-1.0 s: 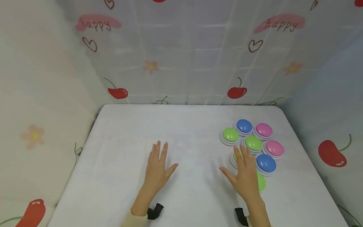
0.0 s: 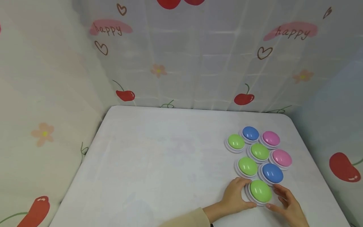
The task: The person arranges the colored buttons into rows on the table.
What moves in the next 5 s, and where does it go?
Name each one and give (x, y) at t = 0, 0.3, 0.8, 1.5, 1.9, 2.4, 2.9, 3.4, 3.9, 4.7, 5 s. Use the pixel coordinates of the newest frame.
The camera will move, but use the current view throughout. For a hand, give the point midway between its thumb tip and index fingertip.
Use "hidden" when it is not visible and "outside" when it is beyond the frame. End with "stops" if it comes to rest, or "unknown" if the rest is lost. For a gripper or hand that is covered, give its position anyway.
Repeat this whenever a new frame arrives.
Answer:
green button with white base: (260, 192) (260, 191) (259, 192) (215, 163) (184, 140) (165, 133) (163, 136) stops
left hand: (256, 193) (256, 192) (253, 192) (211, 164) (181, 143) (162, 135) (160, 138) (160, 139) (172, 140) (239, 165) (242, 167)
right hand: (271, 193) (268, 194) (263, 195) (222, 166) (191, 142) (171, 134) (169, 137) (170, 137) (189, 143) (256, 178) (252, 176)

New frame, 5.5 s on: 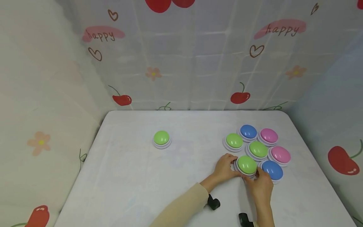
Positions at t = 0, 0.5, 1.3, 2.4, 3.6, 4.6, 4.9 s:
green button with white base: (247, 165) (245, 166) (210, 142) (181, 138) stops
left hand: (242, 166) (241, 166) (206, 145) (179, 143) (179, 143) (213, 144) (223, 141)
right hand: (251, 173) (252, 172) (216, 146) (187, 140) (187, 139) (232, 143) (247, 145)

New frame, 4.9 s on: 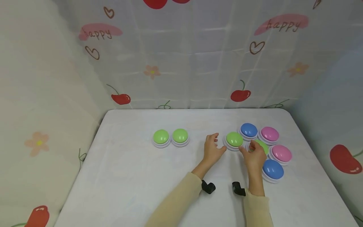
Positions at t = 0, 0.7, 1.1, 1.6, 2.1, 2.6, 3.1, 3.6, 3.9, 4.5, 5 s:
green button with white base: (234, 140) (234, 140) (230, 139) (210, 135) (202, 135) (199, 136) stops
left hand: (223, 140) (230, 142) (226, 143) (207, 140) (200, 141) (198, 144) (198, 143) (198, 144) (200, 144) (230, 154) (261, 170)
right hand: (247, 144) (237, 146) (233, 144) (216, 140) (208, 139) (206, 139) (205, 138) (206, 138) (211, 139) (256, 160) (286, 174)

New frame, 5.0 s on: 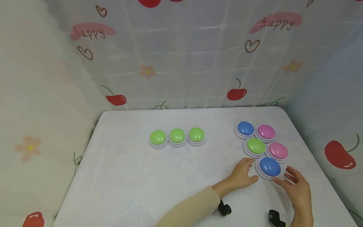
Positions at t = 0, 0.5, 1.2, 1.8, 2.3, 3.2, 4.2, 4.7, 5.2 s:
blue button with white base: (269, 168) (269, 168) (253, 157) (221, 136) (217, 135) stops
left hand: (258, 168) (262, 171) (247, 161) (219, 143) (216, 143) (216, 144) (216, 146) (233, 146) (251, 147)
right hand: (283, 171) (276, 171) (259, 162) (228, 139) (223, 138) (222, 137) (225, 139) (249, 152) (263, 156)

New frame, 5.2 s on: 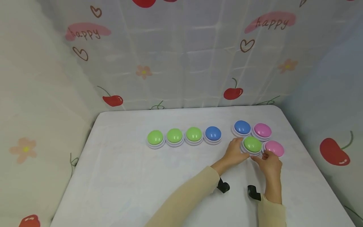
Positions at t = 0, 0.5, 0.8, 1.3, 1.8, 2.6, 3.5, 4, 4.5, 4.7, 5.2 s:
green button with white base: (252, 145) (253, 145) (251, 147) (217, 153) (173, 154) (155, 156) stops
left hand: (248, 146) (250, 147) (245, 149) (210, 154) (163, 153) (145, 157) (146, 157) (150, 153) (214, 167) (225, 164) (238, 160)
right hand: (260, 155) (256, 152) (255, 153) (223, 158) (179, 158) (160, 160) (160, 160) (168, 160) (236, 148) (267, 147) (278, 150)

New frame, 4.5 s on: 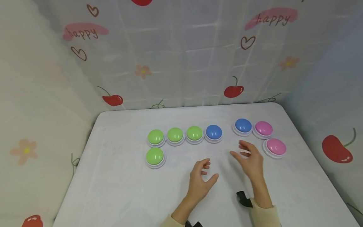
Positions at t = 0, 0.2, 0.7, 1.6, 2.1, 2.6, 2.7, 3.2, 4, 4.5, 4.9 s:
pink button with white base: (276, 147) (276, 147) (276, 147) (224, 150) (190, 152) (179, 154) stops
left hand: (215, 166) (226, 163) (240, 159) (214, 151) (185, 154) (173, 158) (173, 158) (173, 159) (172, 160) (172, 160) (179, 159)
right hand: (237, 147) (269, 145) (280, 149) (227, 151) (193, 154) (182, 155) (181, 155) (181, 155) (180, 155) (180, 155) (192, 155)

